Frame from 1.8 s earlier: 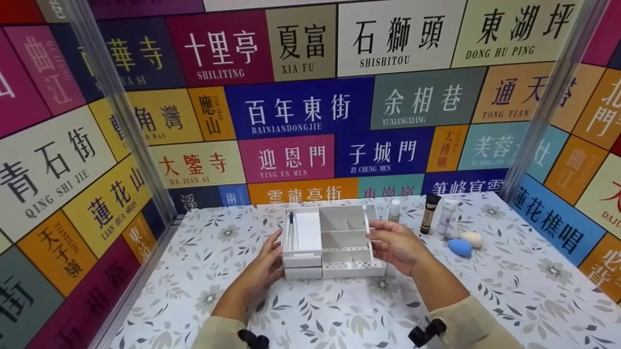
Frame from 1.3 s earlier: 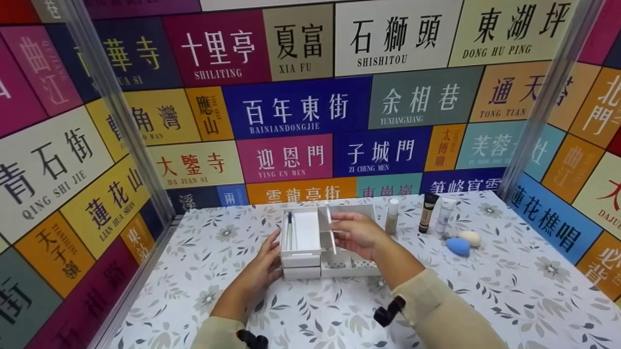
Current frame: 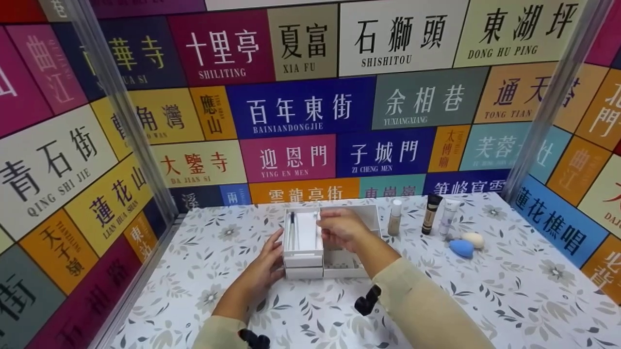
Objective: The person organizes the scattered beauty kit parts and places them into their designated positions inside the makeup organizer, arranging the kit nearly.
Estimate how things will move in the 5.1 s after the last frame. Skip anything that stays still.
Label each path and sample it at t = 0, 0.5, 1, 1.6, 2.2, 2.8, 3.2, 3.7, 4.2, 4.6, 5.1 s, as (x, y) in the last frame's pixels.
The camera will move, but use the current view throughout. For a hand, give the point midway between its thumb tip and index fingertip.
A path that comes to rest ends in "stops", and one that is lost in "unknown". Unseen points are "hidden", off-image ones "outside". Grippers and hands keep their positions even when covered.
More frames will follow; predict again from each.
blue makeup sponge: (461, 248) (461, 248) (461, 248) (461, 248) (461, 248) (461, 248) (460, 249) (460, 249) (457, 248) (448, 244) (425, 240)
right hand: (323, 215) (335, 215) (374, 217) (404, 219) (441, 226) (468, 230) (476, 236) (472, 241) (469, 240) (459, 236) (435, 232)

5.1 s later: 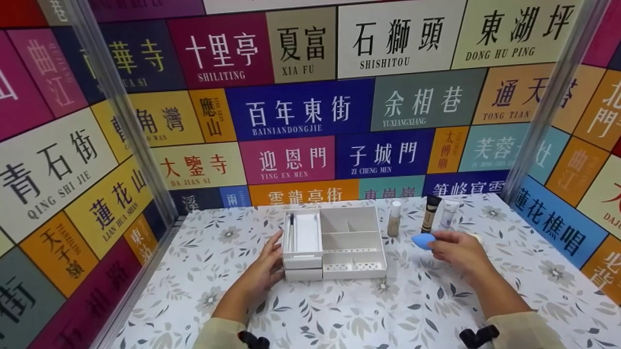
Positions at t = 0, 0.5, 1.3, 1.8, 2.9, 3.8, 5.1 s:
blue makeup sponge: (424, 241) (399, 243) (353, 251) (339, 248) (337, 263) stops
right hand: (434, 233) (411, 235) (366, 244) (351, 242) (349, 258) (364, 235) (437, 220)

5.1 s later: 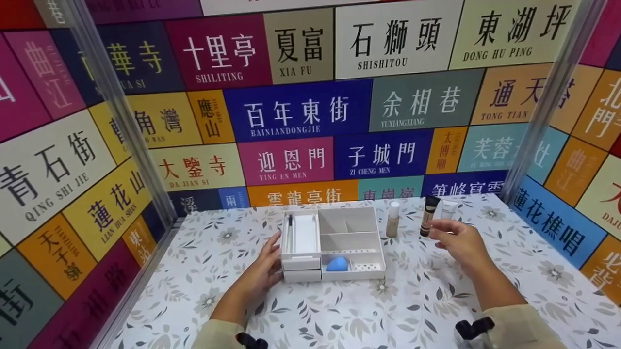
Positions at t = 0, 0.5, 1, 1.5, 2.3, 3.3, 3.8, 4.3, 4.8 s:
cream makeup sponge: (470, 241) (470, 241) (470, 241) (470, 241) (470, 243) (458, 235) (448, 229) (416, 228) (393, 233)
right hand: (435, 221) (460, 220) (479, 225) (488, 230) (482, 237) (468, 226) (456, 221) (429, 222) (406, 229)

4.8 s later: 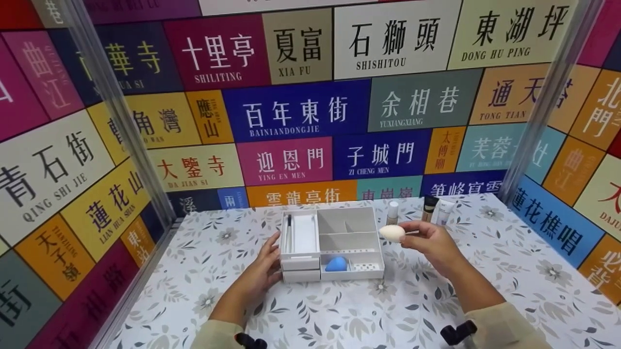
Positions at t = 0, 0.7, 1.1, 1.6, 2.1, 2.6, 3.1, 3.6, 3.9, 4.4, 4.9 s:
cream makeup sponge: (392, 233) (368, 239) (364, 251) (363, 261) (363, 263) stops
right hand: (404, 228) (381, 235) (377, 245) (376, 256) (376, 256) (379, 252) (393, 227) (428, 203) (448, 195) (458, 193) (455, 199)

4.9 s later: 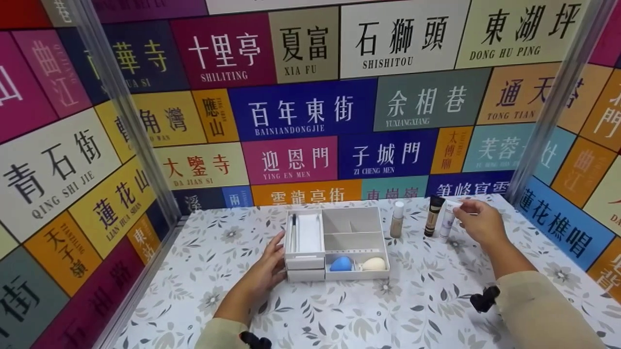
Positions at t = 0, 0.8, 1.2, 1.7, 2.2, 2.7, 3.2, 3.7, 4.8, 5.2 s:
white and lilac cosmetic tube: (449, 218) (433, 212) (407, 208) (372, 201) (343, 209) (330, 217) stops
right hand: (462, 200) (444, 192) (420, 188) (384, 182) (354, 191) (340, 203) (339, 202) (358, 202) (414, 203) (431, 203)

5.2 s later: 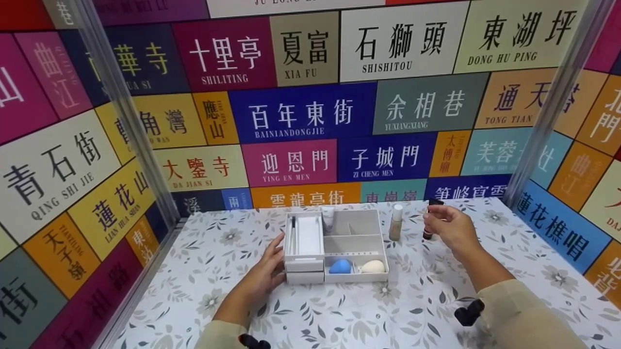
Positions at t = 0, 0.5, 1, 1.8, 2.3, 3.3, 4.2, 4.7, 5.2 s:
black and tan cosmetic tube: (429, 221) (429, 221) (431, 219) (429, 220) (413, 217) (363, 210) (345, 220) stops
right hand: (430, 206) (447, 203) (443, 202) (437, 200) (423, 196) (373, 191) (353, 205) (350, 212) (362, 209)

